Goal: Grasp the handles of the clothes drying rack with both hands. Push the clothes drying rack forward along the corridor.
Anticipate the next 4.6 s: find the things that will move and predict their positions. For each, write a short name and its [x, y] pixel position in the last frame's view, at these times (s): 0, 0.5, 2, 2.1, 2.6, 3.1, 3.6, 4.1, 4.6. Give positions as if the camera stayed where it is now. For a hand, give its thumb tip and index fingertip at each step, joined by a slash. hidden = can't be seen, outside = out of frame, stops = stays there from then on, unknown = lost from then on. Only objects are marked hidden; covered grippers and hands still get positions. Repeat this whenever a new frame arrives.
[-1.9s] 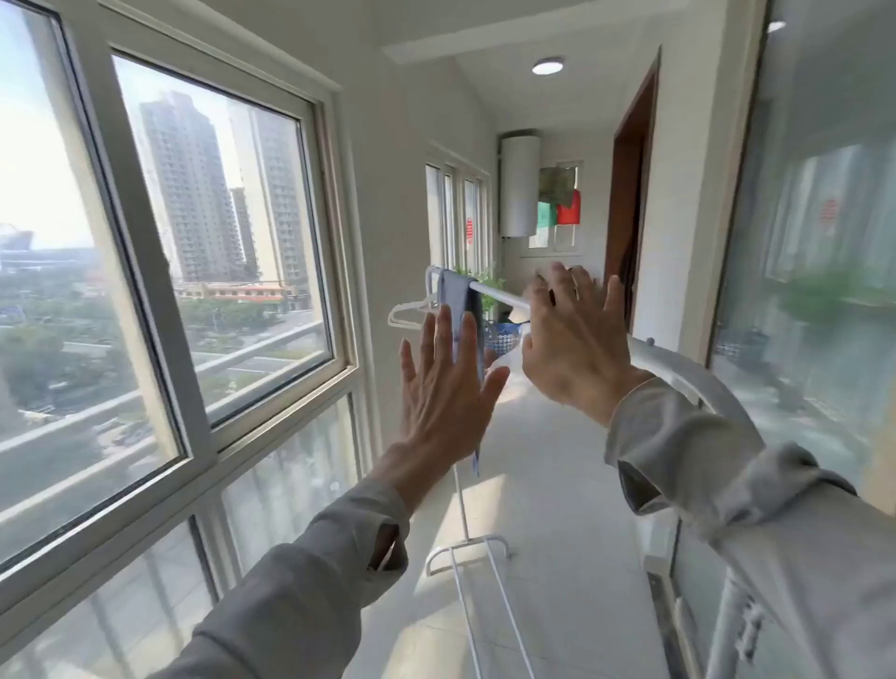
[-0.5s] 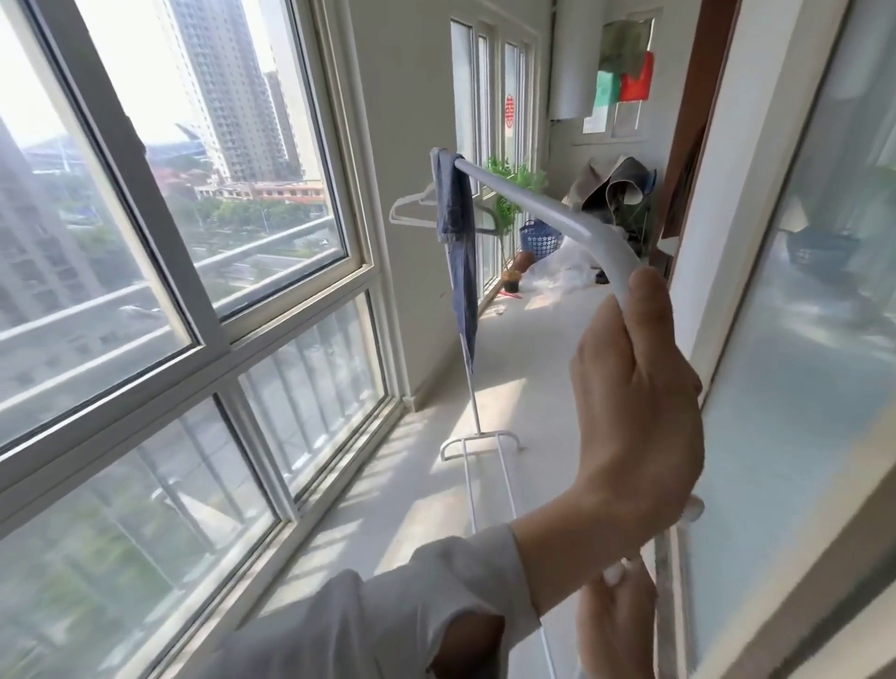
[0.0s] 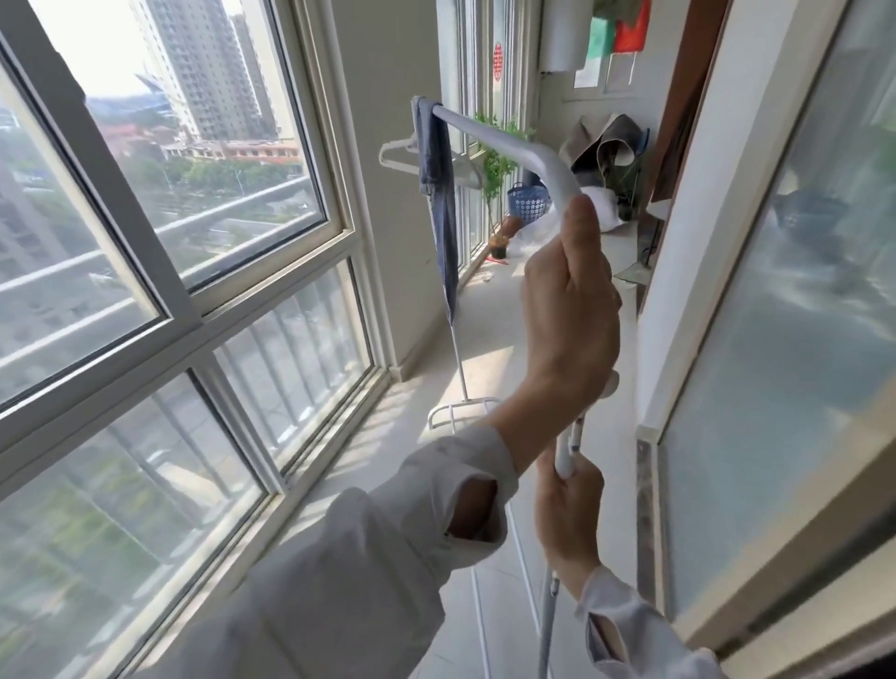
white clothes drying rack: [567, 434] [519, 399] [497, 329] [488, 325] [447, 311] [472, 290] [461, 271] [422, 262] [415, 252]
left hand: [563, 209]/[598, 296] [513, 202]/[538, 289] [488, 180]/[496, 237] [476, 180]/[481, 237] [428, 173]/[432, 223] [460, 161]/[498, 219] [448, 153]/[467, 190] [412, 150]/[411, 189] [404, 146]/[424, 186]
right hand: [543, 438]/[555, 488] [499, 399]/[511, 446] [485, 358]/[484, 382] [478, 354]/[476, 377] [445, 338]/[440, 358] [465, 320]/[458, 337] [459, 303]/[452, 317] [426, 292]/[421, 304] [420, 282]/[415, 292]

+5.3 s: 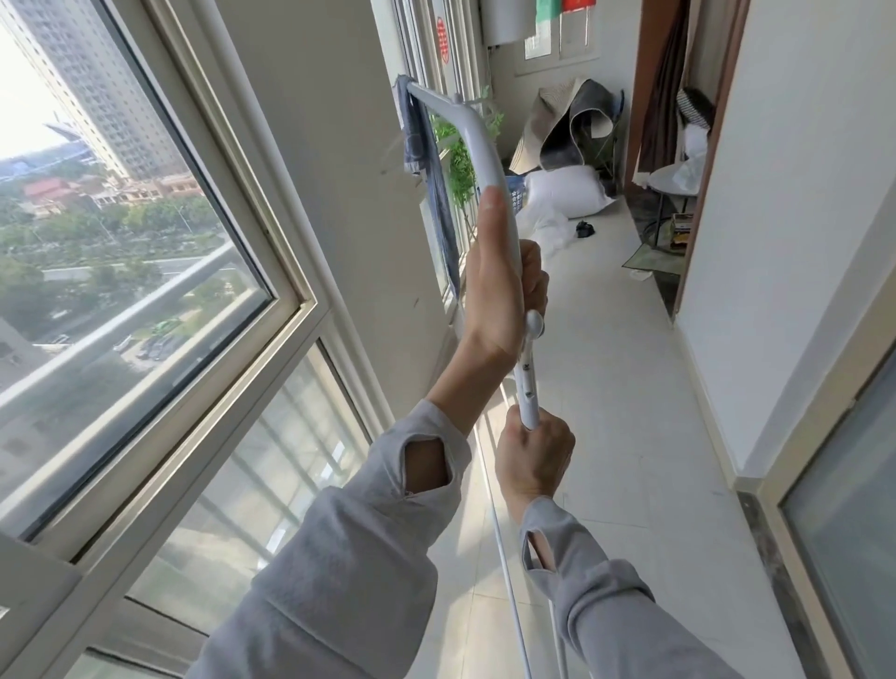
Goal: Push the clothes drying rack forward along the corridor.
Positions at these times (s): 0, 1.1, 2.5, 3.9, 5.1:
white clothes drying rack: [526, 385] [480, 310] [460, 238] [472, 200] [479, 181]
left hand: [499, 193]/[498, 275] [456, 161]/[462, 221] [443, 124]/[451, 174] [459, 106]/[458, 140] [469, 96]/[470, 125]
right hand: [517, 413]/[514, 437] [484, 342]/[482, 359] [470, 267]/[465, 278] [475, 227]/[476, 240] [484, 207]/[483, 221]

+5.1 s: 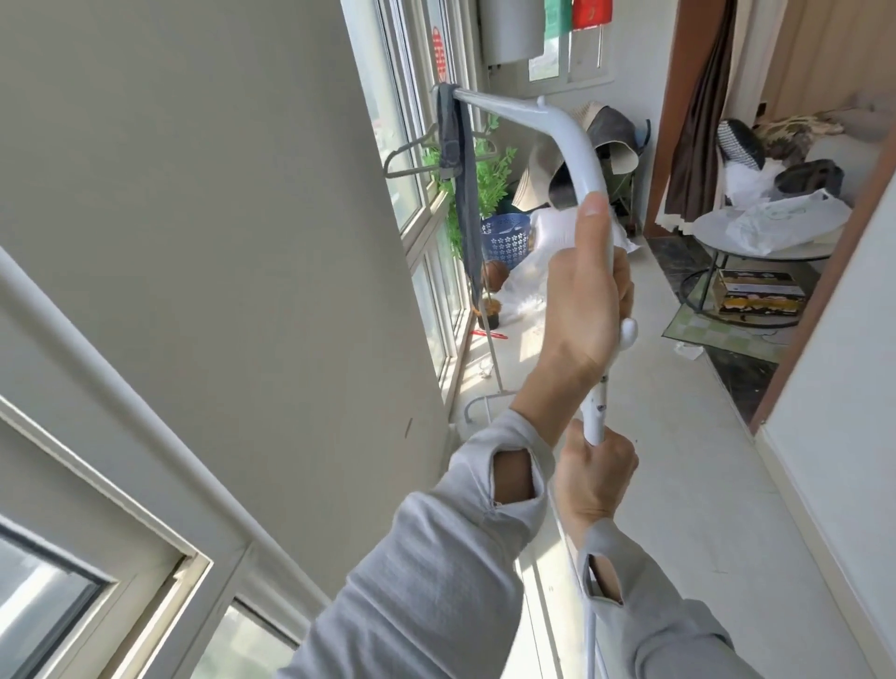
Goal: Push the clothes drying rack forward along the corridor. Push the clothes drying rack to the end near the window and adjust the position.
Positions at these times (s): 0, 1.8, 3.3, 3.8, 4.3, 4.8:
white clothes drying rack: [595, 409] [684, 401] [568, 287] [550, 259] [522, 245] [526, 232]
left hand: [598, 199]/[600, 289] [714, 182]/[721, 276] [562, 142]/[554, 198] [534, 136]/[544, 187] [504, 130]/[512, 177] [517, 122]/[514, 164]
right hand: [580, 429]/[579, 460] [650, 423]/[642, 453] [555, 320]/[559, 333] [538, 297]/[539, 310] [516, 283]/[517, 294] [521, 267]/[525, 275]

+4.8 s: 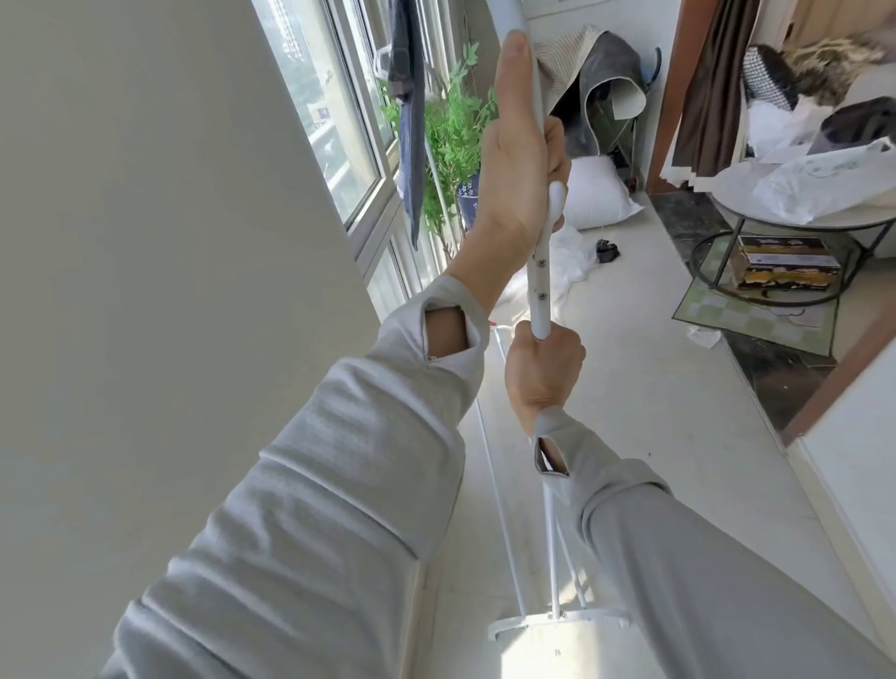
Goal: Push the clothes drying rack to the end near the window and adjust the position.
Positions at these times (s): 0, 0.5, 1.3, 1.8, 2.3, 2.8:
white clothes drying rack: [539, 294] [544, 250] [478, 228] [421, 229] [388, 210] [376, 214]
left hand: [524, 58]/[517, 161] [527, 46]/[544, 128] [447, 63]/[464, 122] unknown
right hand: [526, 334]/[535, 358] [529, 292]/[538, 312] [475, 265]/[472, 278] [417, 254]/[412, 268] [391, 243]/[392, 254] [382, 250]/[387, 260]

